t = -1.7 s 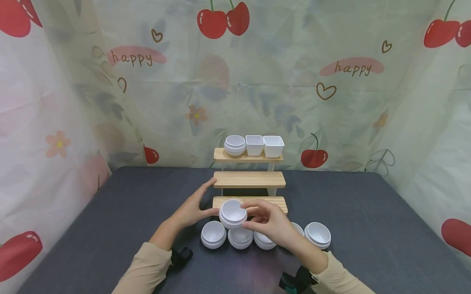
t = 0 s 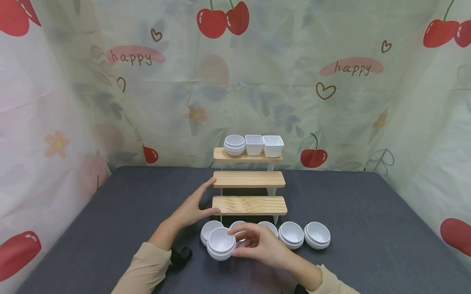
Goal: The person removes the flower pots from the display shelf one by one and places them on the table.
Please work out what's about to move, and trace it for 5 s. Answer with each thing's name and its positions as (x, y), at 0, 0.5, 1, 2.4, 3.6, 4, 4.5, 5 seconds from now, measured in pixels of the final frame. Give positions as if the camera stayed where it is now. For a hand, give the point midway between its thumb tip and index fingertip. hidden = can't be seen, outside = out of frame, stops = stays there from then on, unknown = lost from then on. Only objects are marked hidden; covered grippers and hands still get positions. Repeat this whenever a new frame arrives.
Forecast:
round white flower pot: (221, 244) (216, 252) (213, 258) (211, 262) stops
right hand: (230, 239) (226, 247) (222, 252) (220, 257) (227, 254) (244, 225) (267, 179) (283, 149)

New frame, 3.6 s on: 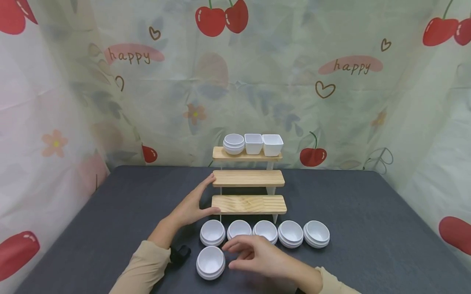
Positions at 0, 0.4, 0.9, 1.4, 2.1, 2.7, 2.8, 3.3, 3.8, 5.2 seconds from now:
wide square white flower pot: (272, 145) (272, 145) (272, 145) (272, 145) (272, 145) (273, 145) (274, 144) (276, 145) (278, 148) (276, 164)
right hand: (227, 253) (243, 224) (266, 178) (282, 148) (276, 145) (279, 144) (280, 144) (282, 145) (283, 148) (283, 166)

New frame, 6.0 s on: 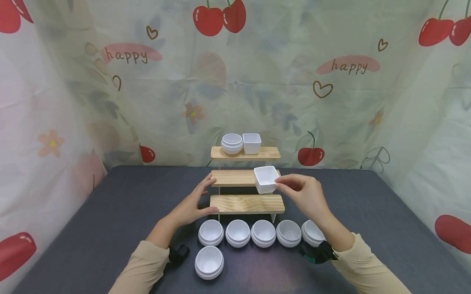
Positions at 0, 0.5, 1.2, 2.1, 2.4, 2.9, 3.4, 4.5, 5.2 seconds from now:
wide square white flower pot: (266, 179) (261, 188) (255, 206) (252, 222) (251, 226) (248, 235) (246, 243) (243, 254) (241, 258)
right hand: (274, 183) (270, 193) (263, 209) (260, 225) (260, 229) (258, 237) (255, 243) (251, 252) (250, 259)

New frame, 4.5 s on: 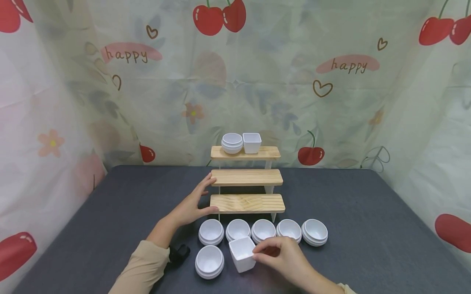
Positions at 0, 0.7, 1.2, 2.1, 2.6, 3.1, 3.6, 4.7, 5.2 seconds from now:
right hand: (252, 252) (250, 258) (248, 261) (246, 259) (248, 246) (255, 212) (262, 170) (257, 141) (255, 142)

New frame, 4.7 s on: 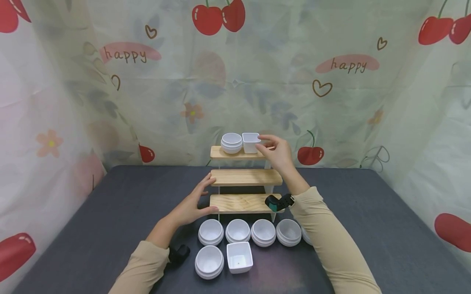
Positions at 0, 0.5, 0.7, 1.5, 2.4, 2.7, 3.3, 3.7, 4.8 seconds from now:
small square white flower pot: (251, 143) (251, 143) (251, 143) (255, 141) (257, 145) (257, 148) (258, 154) (260, 157) (263, 173)
right hand: (256, 141) (255, 142) (255, 142) (258, 141) (261, 146) (263, 149) (265, 155) (266, 159) (270, 175)

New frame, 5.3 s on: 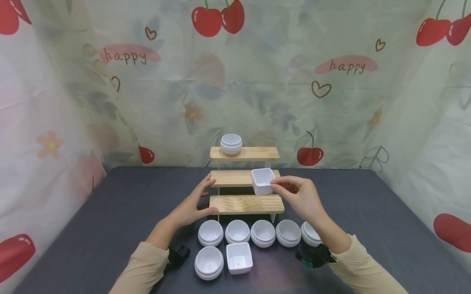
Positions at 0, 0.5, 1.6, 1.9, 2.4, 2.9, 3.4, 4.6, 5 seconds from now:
small square white flower pot: (263, 181) (263, 190) (262, 210) (264, 216) (266, 223) (267, 230) (267, 238) (265, 248) (264, 253)
right hand: (270, 184) (270, 194) (269, 214) (271, 219) (273, 226) (274, 234) (275, 241) (273, 251) (272, 255)

